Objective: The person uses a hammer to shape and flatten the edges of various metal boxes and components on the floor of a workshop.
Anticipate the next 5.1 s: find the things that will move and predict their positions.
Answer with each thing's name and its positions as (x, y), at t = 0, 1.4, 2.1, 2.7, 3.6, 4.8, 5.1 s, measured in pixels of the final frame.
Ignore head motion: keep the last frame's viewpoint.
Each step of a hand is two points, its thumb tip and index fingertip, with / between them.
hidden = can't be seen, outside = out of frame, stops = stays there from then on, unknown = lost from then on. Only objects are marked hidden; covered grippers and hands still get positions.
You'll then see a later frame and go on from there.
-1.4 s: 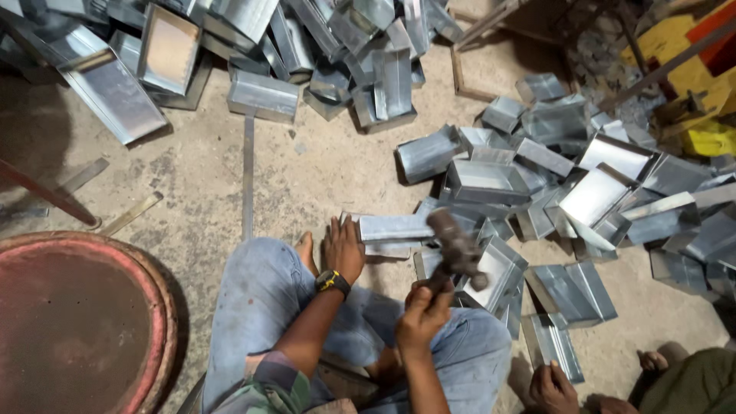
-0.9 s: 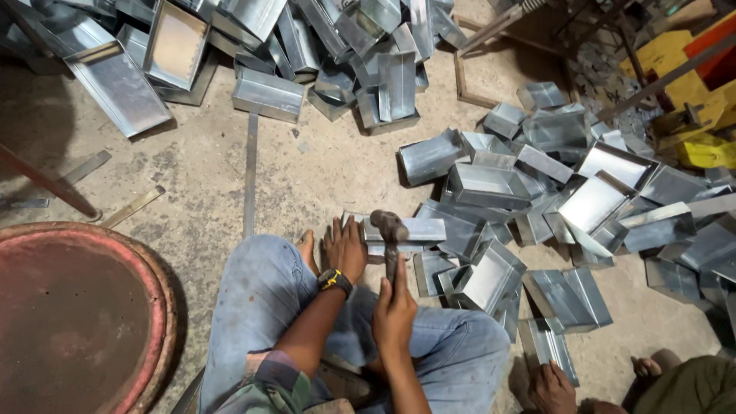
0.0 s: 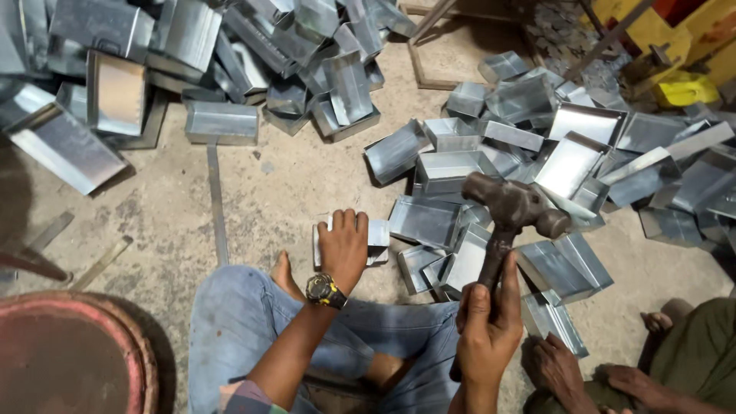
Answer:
ball-peen hammer: (501, 241) (429, 239) (422, 244) (414, 257) (440, 253) (436, 248) (426, 273)
left hand: (358, 232)/(357, 220) (346, 236)/(350, 226) (348, 242)/(347, 225) (349, 240)/(351, 223) (353, 229)/(354, 220) (329, 229)/(310, 207) (334, 246)/(329, 248)
right hand: (478, 293)/(510, 263) (424, 266)/(433, 244) (421, 284)/(432, 257) (413, 293)/(424, 270) (432, 294)/(447, 268) (433, 290)/(447, 262) (422, 299)/(432, 278)

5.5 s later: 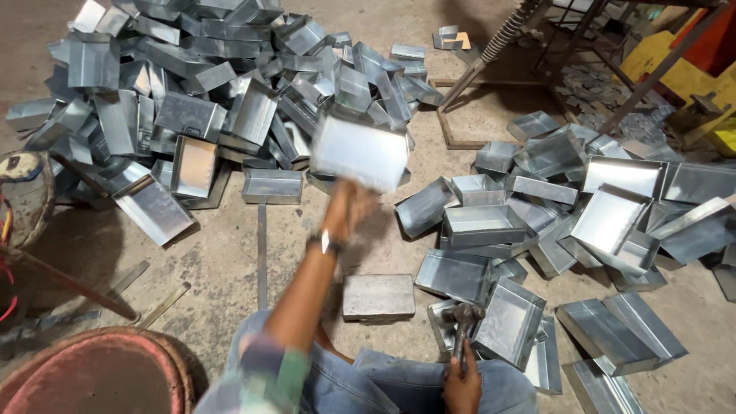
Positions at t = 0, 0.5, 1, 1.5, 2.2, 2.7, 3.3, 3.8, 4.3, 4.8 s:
ball-peen hammer: (462, 331) (464, 332) (468, 333) (451, 328) (425, 303) (443, 292) (450, 309) (481, 309) (460, 293) (450, 296)
galvanized sheet-metal box: (483, 227) (483, 227) (465, 252) (372, 296) (382, 275) (375, 303) (390, 292) (381, 273) (376, 289) (374, 298)
left hand: (357, 188)/(342, 186) (453, 244)/(443, 220) (452, 262)/(442, 261) (364, 320)/(354, 302) (383, 266)/(369, 239) (372, 308)/(362, 272) (374, 299)/(374, 282) (382, 282)/(374, 246) (378, 301)/(372, 260) (364, 282)/(369, 272)
right hand: (451, 357)/(463, 342) (456, 365)/(467, 346) (458, 360)/(470, 342) (444, 359)/(456, 335) (425, 337)/(433, 310) (431, 325)/(441, 310) (444, 340)/(457, 318) (460, 342)/(479, 325) (447, 337)/(465, 316) (444, 338)/(456, 317)

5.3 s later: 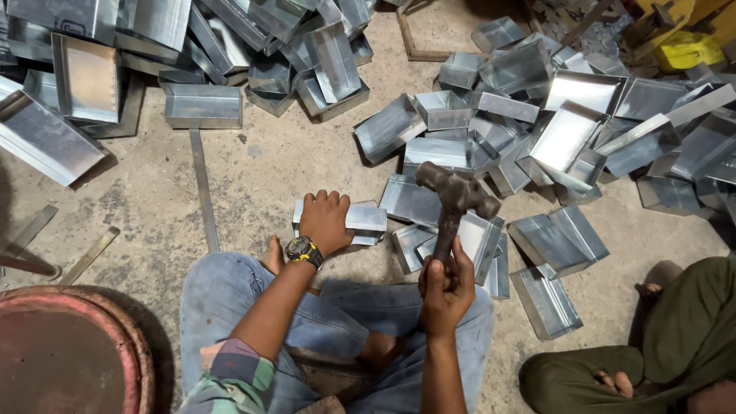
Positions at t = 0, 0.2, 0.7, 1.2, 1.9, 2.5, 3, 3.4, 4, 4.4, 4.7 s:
ball-peen hammer: (449, 221) (404, 232) (398, 227) (446, 199) (435, 204) (406, 210) (426, 228) (407, 247) (418, 248) (402, 220) (345, 241)
galvanized sheet-metal box: (342, 222) (341, 223) (340, 218) (388, 217) (390, 213) (378, 208) (337, 224) (338, 229) (351, 224) (373, 223) (368, 217)
left hand: (344, 228)/(341, 210) (346, 227)/(343, 210) (340, 211)/(340, 201) (352, 230)/(347, 217) (355, 225)/(352, 214) (351, 218)/(346, 199) (347, 234)/(345, 210) (347, 236)/(340, 215) (312, 234)/(308, 209) (330, 232)/(319, 217) (323, 233)/(310, 207)
right hand: (435, 264)/(452, 243) (404, 264)/(414, 242) (403, 264)/(411, 240) (429, 228)/(438, 201) (416, 238)/(431, 214) (410, 249)/(422, 216) (411, 258)/(428, 236) (400, 279)/(417, 255) (409, 282)/(426, 259) (384, 257)/(405, 232) (353, 276)/(357, 249)

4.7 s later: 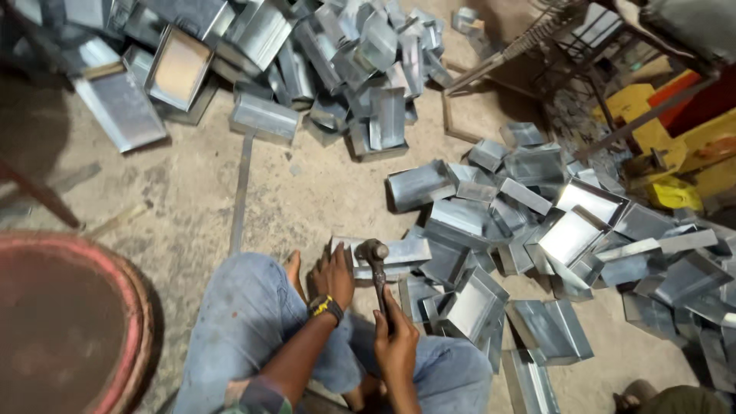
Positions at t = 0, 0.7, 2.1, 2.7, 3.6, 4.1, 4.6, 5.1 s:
ball-peen hammer: (378, 274) (478, 279) (443, 278) (434, 289) (464, 301) (474, 311) (476, 300) (461, 293)
galvanized sheet-metal box: (391, 258) (371, 254) (369, 255) (367, 263) hidden hidden hidden hidden
galvanized sheet-metal box: (437, 255) (437, 255) (437, 255) (437, 255) (437, 255) (434, 249) (432, 245) (360, 246)
left hand: (346, 262)/(341, 236) (366, 241)/(366, 234) (365, 260)/(368, 239) (350, 269)/(350, 250) (400, 244)/(393, 234) (428, 272)/(433, 273) (410, 265)/(415, 256) (374, 239)/(358, 212)
right hand: (379, 308)/(388, 284) (455, 318)/(479, 301) (432, 311)/(448, 291) (426, 321)/(442, 302) (447, 327)/(460, 316) (454, 330)/(469, 322) (453, 322)/(471, 313) (446, 322)/(464, 307)

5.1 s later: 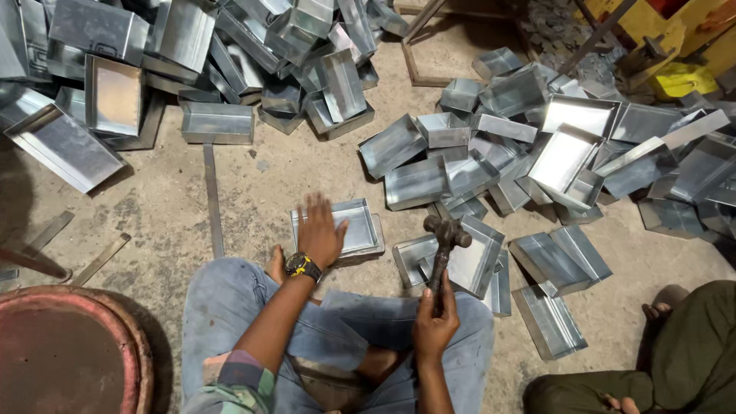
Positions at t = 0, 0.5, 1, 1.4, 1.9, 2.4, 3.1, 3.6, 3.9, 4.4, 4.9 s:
ball-peen hammer: (442, 255) (435, 233) (455, 240) (411, 245) (393, 229) (427, 238) (426, 222) (428, 226) (431, 234) (421, 224) (453, 219)
galvanized sheet-metal box: (335, 229) (351, 211) (350, 213) (349, 224) (349, 239) (359, 238) (348, 209) (348, 240) (340, 242) (347, 240) (351, 222)
left hand: (348, 218)/(328, 194) (351, 209)/(334, 183) (348, 216)/(333, 188) (349, 226)/(334, 194) (348, 250)/(336, 213) (338, 233)/(338, 217) (369, 220)/(347, 183) (371, 256)/(352, 212) (364, 255)/(343, 213) (346, 223)/(344, 222) (356, 216)/(357, 205)
right hand: (430, 287)/(447, 268) (420, 266)/(436, 248) (433, 278)/(454, 260) (408, 277)/(420, 254) (397, 255)/(407, 232) (421, 266)/(435, 247) (416, 256)/(428, 237) (417, 264)/(431, 242) (418, 259)/(429, 242) (413, 261)/(426, 241) (442, 258)/(458, 236)

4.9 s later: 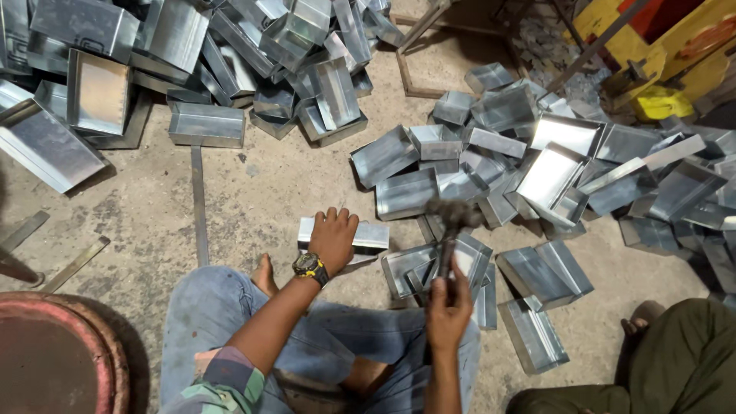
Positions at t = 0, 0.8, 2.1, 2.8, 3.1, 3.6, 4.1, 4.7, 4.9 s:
ball-peen hammer: (449, 240) (415, 256) (388, 226) (376, 247) (385, 254) (397, 246) (438, 263) (394, 249) (419, 252)
galvanized sheet-metal box: (345, 238) (345, 244) (366, 235) (365, 234) (354, 236) (346, 252) (355, 239) (342, 245) (342, 241)
left hand: (349, 232)/(352, 221) (347, 240)/(349, 229) (330, 254)/(317, 234) (329, 254)/(318, 234) (318, 242)/(314, 222) (338, 240)/(339, 231) (321, 244)/(324, 226) (337, 247)/(339, 234) (337, 241)/(339, 232)
right hand: (437, 279)/(453, 257) (405, 295)/(416, 271) (371, 259)/(386, 247) (371, 284)/(386, 260) (381, 291)/(398, 266) (394, 287)/(402, 253) (433, 304)/(449, 278) (401, 279)/(412, 257) (410, 299)/(421, 276)

